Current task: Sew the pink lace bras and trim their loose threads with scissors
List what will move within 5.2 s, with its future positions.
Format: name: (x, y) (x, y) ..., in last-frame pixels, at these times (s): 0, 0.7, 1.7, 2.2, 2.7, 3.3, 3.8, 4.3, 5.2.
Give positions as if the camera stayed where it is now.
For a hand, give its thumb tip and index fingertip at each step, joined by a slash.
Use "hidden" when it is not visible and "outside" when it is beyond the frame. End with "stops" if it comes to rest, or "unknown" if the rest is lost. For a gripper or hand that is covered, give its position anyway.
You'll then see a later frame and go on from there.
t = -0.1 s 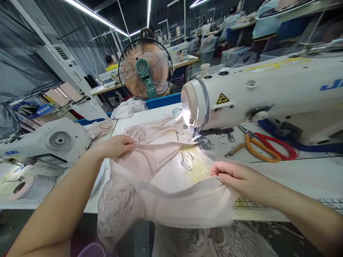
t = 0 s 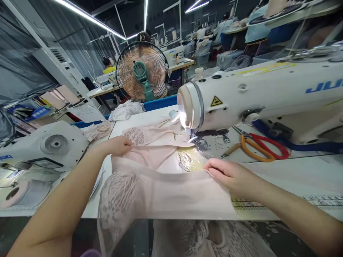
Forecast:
pink lace bra: (149, 175) (151, 153) (146, 155) (147, 155) (148, 152) (150, 152) stops
left hand: (130, 149)/(126, 153) (183, 137)/(178, 139) (184, 161)/(189, 158) (181, 160)/(188, 157) (186, 164)/(189, 159) (195, 166)/(193, 157) (198, 164)/(193, 152) (198, 164)/(192, 153) (196, 158)/(190, 154)
right hand: (211, 166)/(210, 174) (186, 176)/(181, 167) unknown

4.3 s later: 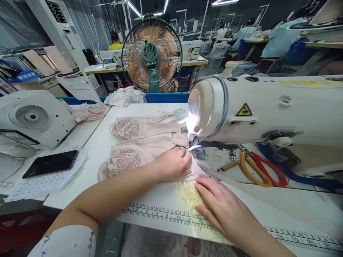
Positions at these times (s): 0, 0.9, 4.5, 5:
pink lace bra: (143, 148) (143, 146) (150, 119) (150, 119)
pink lace bra: hidden hidden (137, 180) (135, 163)
left hand: (191, 172)/(187, 159) (190, 166)/(185, 159) (99, 158)/(114, 154) (171, 177)/(177, 173)
right hand: (198, 203)/(196, 186) (194, 197)/(193, 179) (191, 180)/(186, 183) (194, 178)/(190, 178)

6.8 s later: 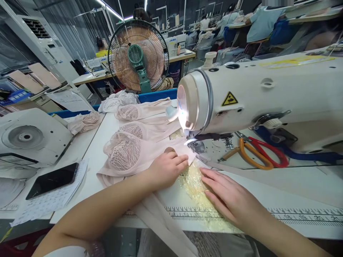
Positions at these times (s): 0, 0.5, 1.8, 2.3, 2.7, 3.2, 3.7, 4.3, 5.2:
pink lace bra: (140, 161) (141, 159) (138, 159) (140, 170) (142, 177) (144, 168) (148, 161) (144, 160) (146, 156)
left hand: (179, 167)/(187, 162) (176, 163)/(187, 161) (165, 153)/(170, 147) (117, 171)/(125, 164) (127, 175)/(134, 167) (126, 146)/(126, 149) (178, 134)/(175, 134) (184, 168)/(184, 156) (187, 168)/(186, 155)
right hand: (207, 190)/(199, 178) (208, 190)/(200, 180) (167, 252)/(163, 220) (206, 225)/(192, 233) (231, 219)/(217, 221) (203, 168)/(202, 173) (179, 183)/(172, 172) (197, 192)/(190, 178) (200, 194)/(192, 177)

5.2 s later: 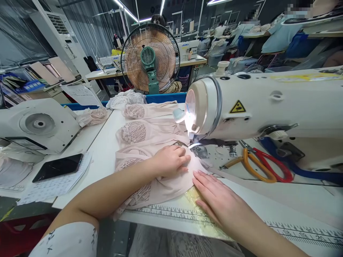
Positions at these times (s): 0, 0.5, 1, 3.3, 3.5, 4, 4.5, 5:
pink lace bra: (148, 154) (148, 151) (150, 149) (151, 129) stops
pink lace bra: hidden hidden hidden outside (141, 185) (143, 168) (145, 164) (146, 161)
left hand: (188, 170)/(188, 158) (186, 164)/(187, 153) (184, 176)/(191, 170) (109, 251)/(128, 225) (103, 173)/(113, 161) (178, 178)/(185, 169) (195, 174)/(189, 158) (190, 168)/(185, 160)
right hand: (199, 197)/(192, 180) (197, 189)/(191, 173) (193, 182)/(190, 168) unknown

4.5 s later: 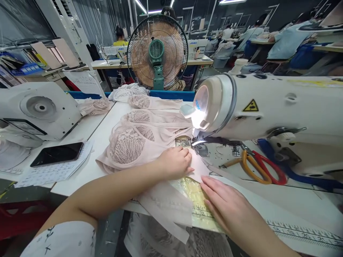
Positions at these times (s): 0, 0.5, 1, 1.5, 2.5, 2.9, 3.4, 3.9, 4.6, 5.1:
pink lace bra: (146, 157) (146, 156) (142, 157) (142, 154) (138, 149) (140, 161) (142, 164) (146, 166) stops
left hand: (195, 171)/(190, 155) (190, 164)/(186, 156) (182, 168)/(190, 164) (177, 159)/(188, 159) (162, 151)/(169, 145) (122, 151)/(130, 144) (146, 139)/(145, 142) (183, 132)/(177, 133) (190, 164)/(188, 157) (190, 166)/(190, 157)
right hand: (207, 199)/(199, 186) (200, 192)/(194, 180) (196, 188)/(191, 175) (203, 192)/(197, 180) (172, 215)/(166, 206) (206, 211)/(197, 216) (203, 172)/(198, 176) (178, 174)/(173, 162) (194, 189)/(189, 174) (198, 191)/(192, 174)

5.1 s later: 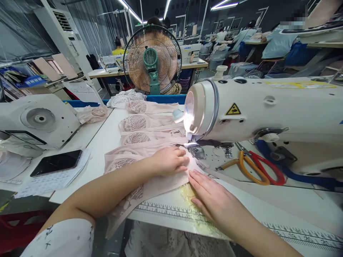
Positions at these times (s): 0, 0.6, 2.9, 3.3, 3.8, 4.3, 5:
pink lace bra: (146, 170) (141, 168) (161, 135) stops
pink lace bra: hidden hidden outside outside (139, 168) (140, 164) (142, 161)
left hand: (186, 170)/(186, 161) (186, 166)/(181, 161) outside outside (108, 151)/(107, 150) (187, 178)/(187, 166) (191, 173)/(187, 158)
right hand: (195, 195)/(188, 178) (189, 184)/(186, 168) unknown

